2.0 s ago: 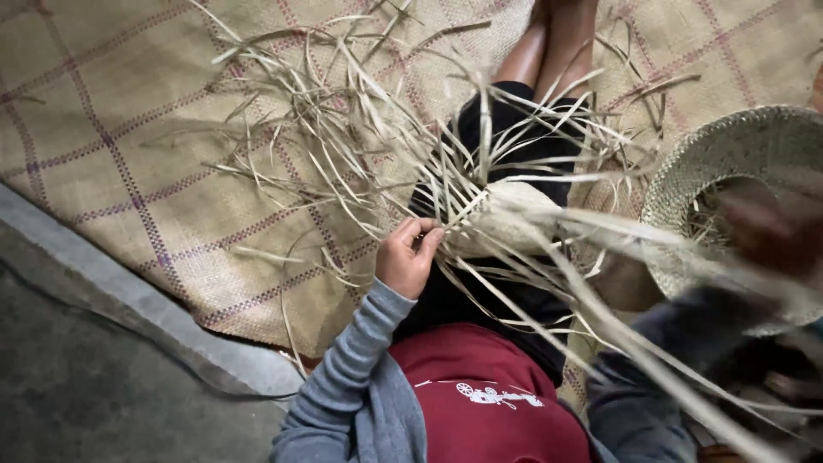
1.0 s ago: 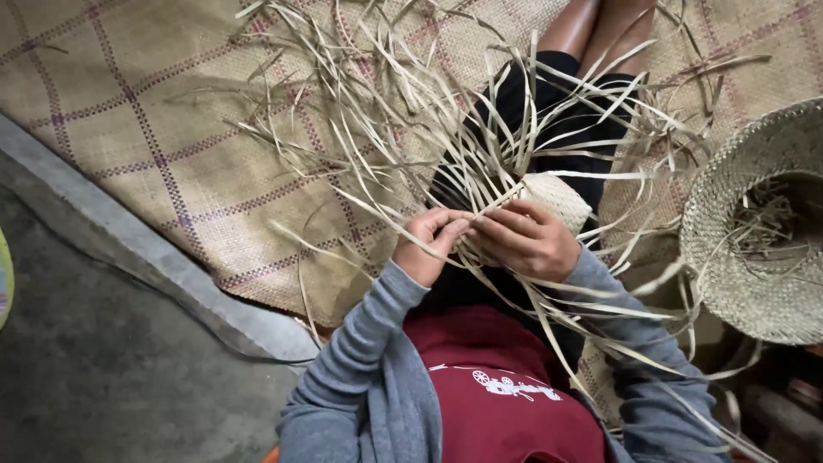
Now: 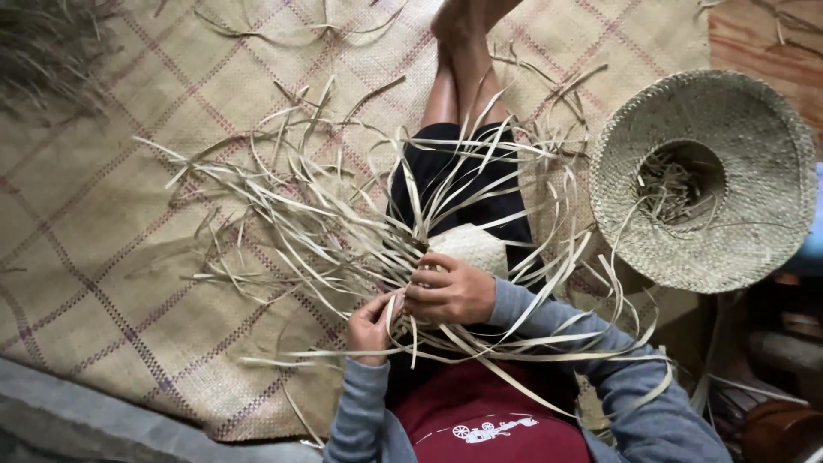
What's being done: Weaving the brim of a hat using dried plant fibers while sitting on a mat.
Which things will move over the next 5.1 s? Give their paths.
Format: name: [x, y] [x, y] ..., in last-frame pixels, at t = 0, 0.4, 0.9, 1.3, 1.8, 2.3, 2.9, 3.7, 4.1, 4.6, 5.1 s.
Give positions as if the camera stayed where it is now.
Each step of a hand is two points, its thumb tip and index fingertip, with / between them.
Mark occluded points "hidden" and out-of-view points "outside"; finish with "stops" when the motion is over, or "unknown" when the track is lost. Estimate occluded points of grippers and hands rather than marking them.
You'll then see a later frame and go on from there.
partly woven straw hat with loose fibers: [459, 257] [455, 260] [453, 265] [449, 262] [448, 263] [453, 266] [452, 269] [452, 277] [447, 269] [465, 262] [472, 247]
left hand: [403, 300]/[402, 292] [390, 301]/[395, 298] [397, 301]/[396, 298] [400, 292]/[402, 289] [401, 298]/[397, 288] [406, 302]/[406, 293] [406, 300]/[404, 300] [415, 313]/[410, 308] [412, 304]/[407, 292] [424, 283]/[428, 267] [420, 274]/[430, 261]
right hand: [405, 309]/[407, 305] [401, 305]/[397, 295] [399, 306]/[397, 294] [407, 307]/[410, 301] [403, 297]/[400, 280] [413, 308]/[413, 302] [421, 299]/[414, 293] [404, 288]/[406, 276] [441, 273]/[445, 281] [458, 275]/[456, 275] [445, 286]/[439, 277]

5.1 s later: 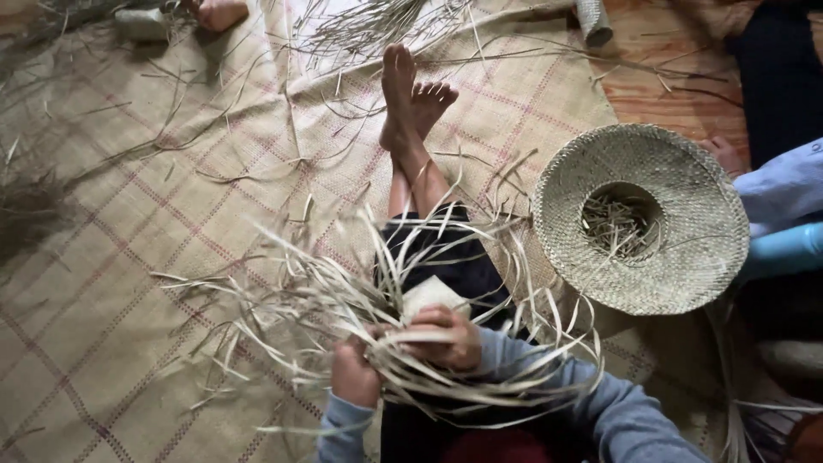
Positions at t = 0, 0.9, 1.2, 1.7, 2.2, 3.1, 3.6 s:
partly woven straw hat with loose fibers: [427, 311] [418, 307] [418, 307] [416, 314] [412, 311] [405, 304] [398, 311]
left hand: [387, 348]/[394, 333] [390, 367]/[384, 346] [385, 362]/[381, 346] [377, 362]/[378, 348] [377, 375]/[382, 350] [365, 352]/[363, 339] [369, 350]/[365, 335]
right hand: [410, 354]/[400, 346] [377, 338]/[385, 330] [381, 338]/[383, 327] [405, 343]/[387, 339] [386, 335]/[382, 329] [410, 344]/[397, 327] [374, 421]/[362, 344]

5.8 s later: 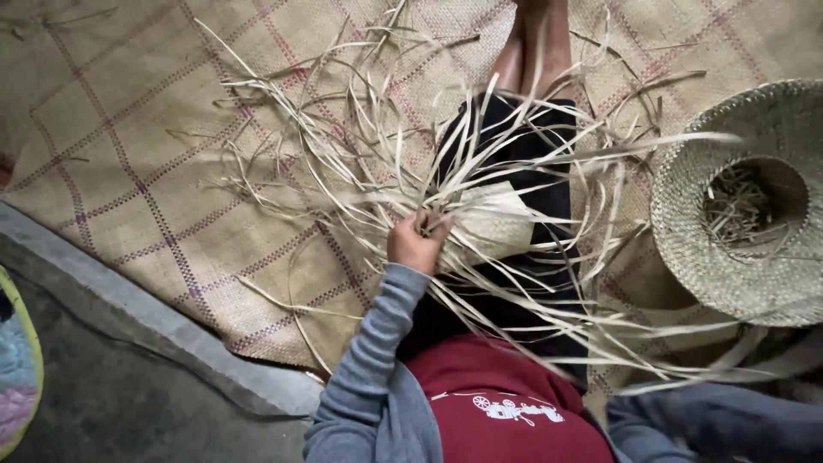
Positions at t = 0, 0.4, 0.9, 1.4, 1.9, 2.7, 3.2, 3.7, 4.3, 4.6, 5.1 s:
partly woven straw hat with loose fibers: [486, 220] [487, 221] [485, 219] [488, 230] [496, 225] [496, 228] [490, 228] [500, 219] stops
left hand: [447, 223]/[435, 222] [452, 224]/[441, 218] [447, 217]/[438, 218] [307, 147]/[314, 162] [356, 232]/[334, 229] [442, 256]/[436, 266] [434, 242]/[437, 245] [425, 270]/[423, 246] [432, 256]/[431, 256] [434, 259]/[422, 258] [425, 256]/[425, 250]

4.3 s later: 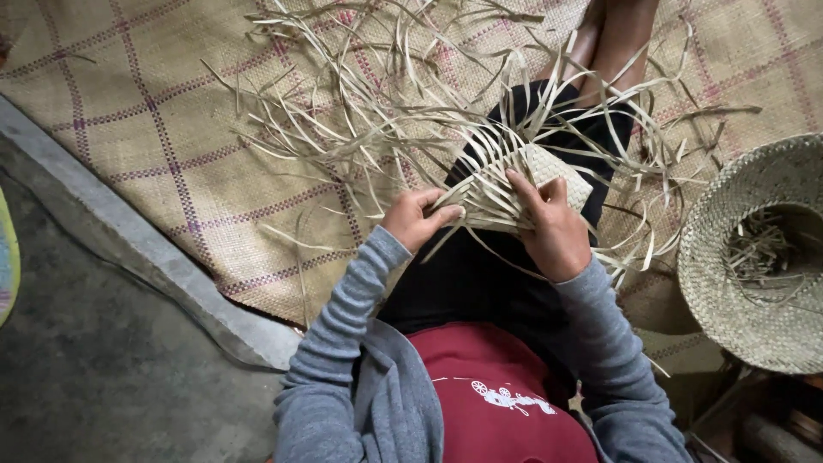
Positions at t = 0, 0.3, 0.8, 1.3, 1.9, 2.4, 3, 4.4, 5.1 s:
left hand: [457, 210]/[454, 211] [456, 214]/[444, 211] [447, 209]/[449, 203] [436, 176]/[463, 205] [463, 201]/[461, 205] [435, 214]/[426, 219] [455, 181]/[448, 205] [492, 203]/[467, 214] [503, 213]/[469, 196]
right hand: [529, 228]/[513, 174] [524, 227]/[510, 175] [523, 229]/[508, 178] [523, 228]/[505, 186] [504, 241]/[483, 204] [495, 235]/[501, 200] [491, 234]/[506, 213] [366, 303]/[356, 294] [493, 208]/[494, 168]

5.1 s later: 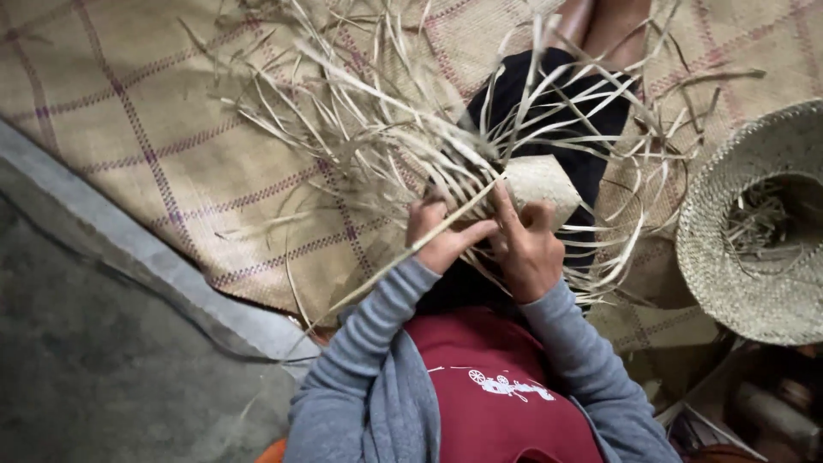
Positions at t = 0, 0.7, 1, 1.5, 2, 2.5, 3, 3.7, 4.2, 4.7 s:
partly woven straw hat with loose fibers: [529, 193] [531, 205] [528, 203] [533, 199] [534, 201] [544, 214] [543, 209] [540, 206] stops
left hand: [504, 231]/[470, 213] [457, 223]/[444, 228] [449, 222]/[441, 223] [451, 220]/[448, 222] [462, 222]/[458, 221] [458, 221]/[456, 218] [469, 227]/[466, 227] [455, 227]/[455, 227] [456, 226]/[462, 224] [452, 226]/[455, 222]
right hand: [494, 225]/[496, 188] [490, 225]/[480, 202] [492, 229]/[482, 202] [491, 259]/[511, 210] [521, 221]/[521, 178] [772, 250]/[770, 247] [539, 215]/[551, 178] [464, 234]/[463, 228] [465, 229]/[463, 220] [464, 232]/[470, 228]

